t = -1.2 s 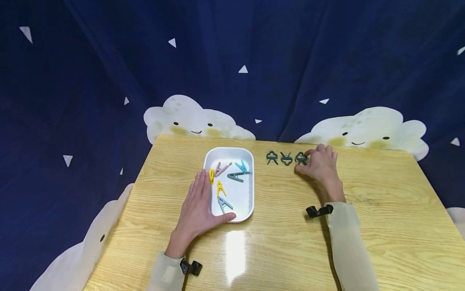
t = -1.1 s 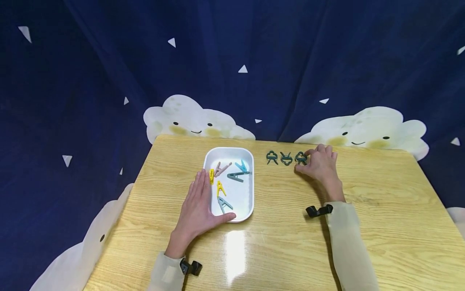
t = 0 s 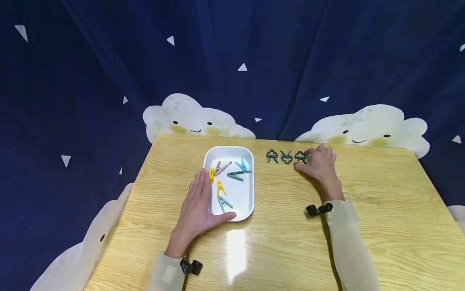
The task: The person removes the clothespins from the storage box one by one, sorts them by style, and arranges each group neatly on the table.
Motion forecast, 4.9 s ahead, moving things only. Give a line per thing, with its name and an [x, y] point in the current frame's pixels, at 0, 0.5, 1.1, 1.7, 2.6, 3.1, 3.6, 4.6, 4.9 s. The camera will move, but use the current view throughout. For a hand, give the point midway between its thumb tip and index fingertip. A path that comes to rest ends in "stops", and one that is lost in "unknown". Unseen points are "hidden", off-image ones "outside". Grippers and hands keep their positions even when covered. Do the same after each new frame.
dark teal clothespin: [236, 175] [236, 175] [236, 175] [236, 175] [235, 175] [232, 179] [229, 181] [231, 185] [233, 185]
right hand: [303, 160] [302, 157] [288, 156] [258, 166] [244, 179] [238, 183] [237, 188] [242, 190] [241, 192]

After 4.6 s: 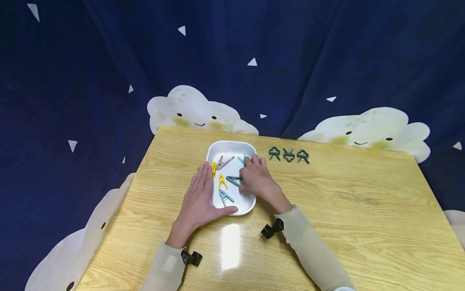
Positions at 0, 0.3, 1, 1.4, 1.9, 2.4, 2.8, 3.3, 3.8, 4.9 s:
right hand: [244, 186] [243, 188] [242, 186] [242, 187] [234, 201] [232, 203] [232, 199] [235, 197] [236, 196] [231, 195]

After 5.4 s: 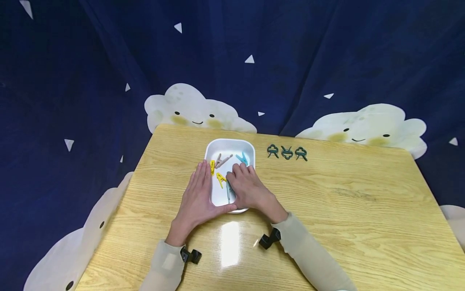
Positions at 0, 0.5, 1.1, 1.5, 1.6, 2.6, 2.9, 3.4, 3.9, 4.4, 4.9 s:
pale blue clothespin: [230, 191] [232, 192] [232, 193] [232, 192] [232, 192] [238, 182] [243, 177] [257, 169] [267, 167] [272, 168] [273, 168]
right hand: [229, 192] [233, 193] [233, 195] [231, 197] [232, 197] [238, 186] [243, 181] [256, 173] [266, 169] [272, 169] [272, 170]

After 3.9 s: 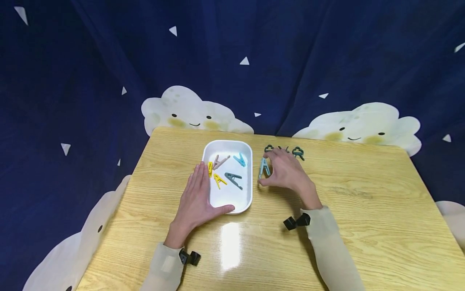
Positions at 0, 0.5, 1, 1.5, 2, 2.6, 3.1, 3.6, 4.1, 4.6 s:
right hand: [264, 169] [269, 169] [270, 171] [270, 170] [267, 168] [255, 167] [236, 166] [231, 160] [238, 169] [234, 173]

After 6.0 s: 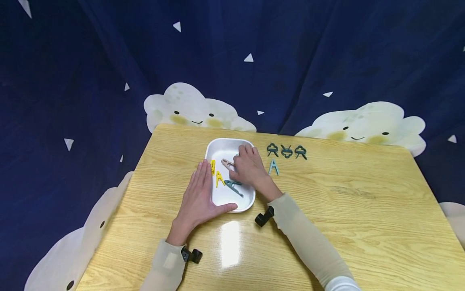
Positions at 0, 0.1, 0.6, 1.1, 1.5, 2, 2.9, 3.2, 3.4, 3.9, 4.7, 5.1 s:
pale pink clothespin: [228, 165] [228, 165] [230, 163] [233, 162] [235, 161] [241, 161] [276, 163] [285, 166] [289, 168] stops
right hand: [238, 169] [238, 169] [238, 168] [239, 170] [241, 169] [247, 170] [278, 172] [288, 175] [291, 177] stops

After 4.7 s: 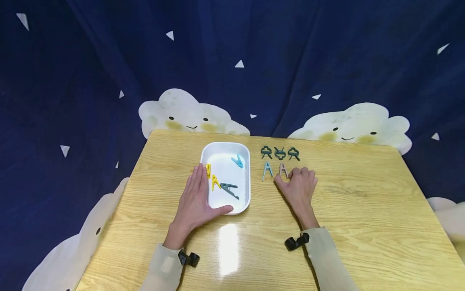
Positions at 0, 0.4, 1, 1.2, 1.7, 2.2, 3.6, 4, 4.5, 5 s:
right hand: [287, 177] [286, 174] [269, 174] [265, 176] [251, 178] [238, 182] [234, 193] stops

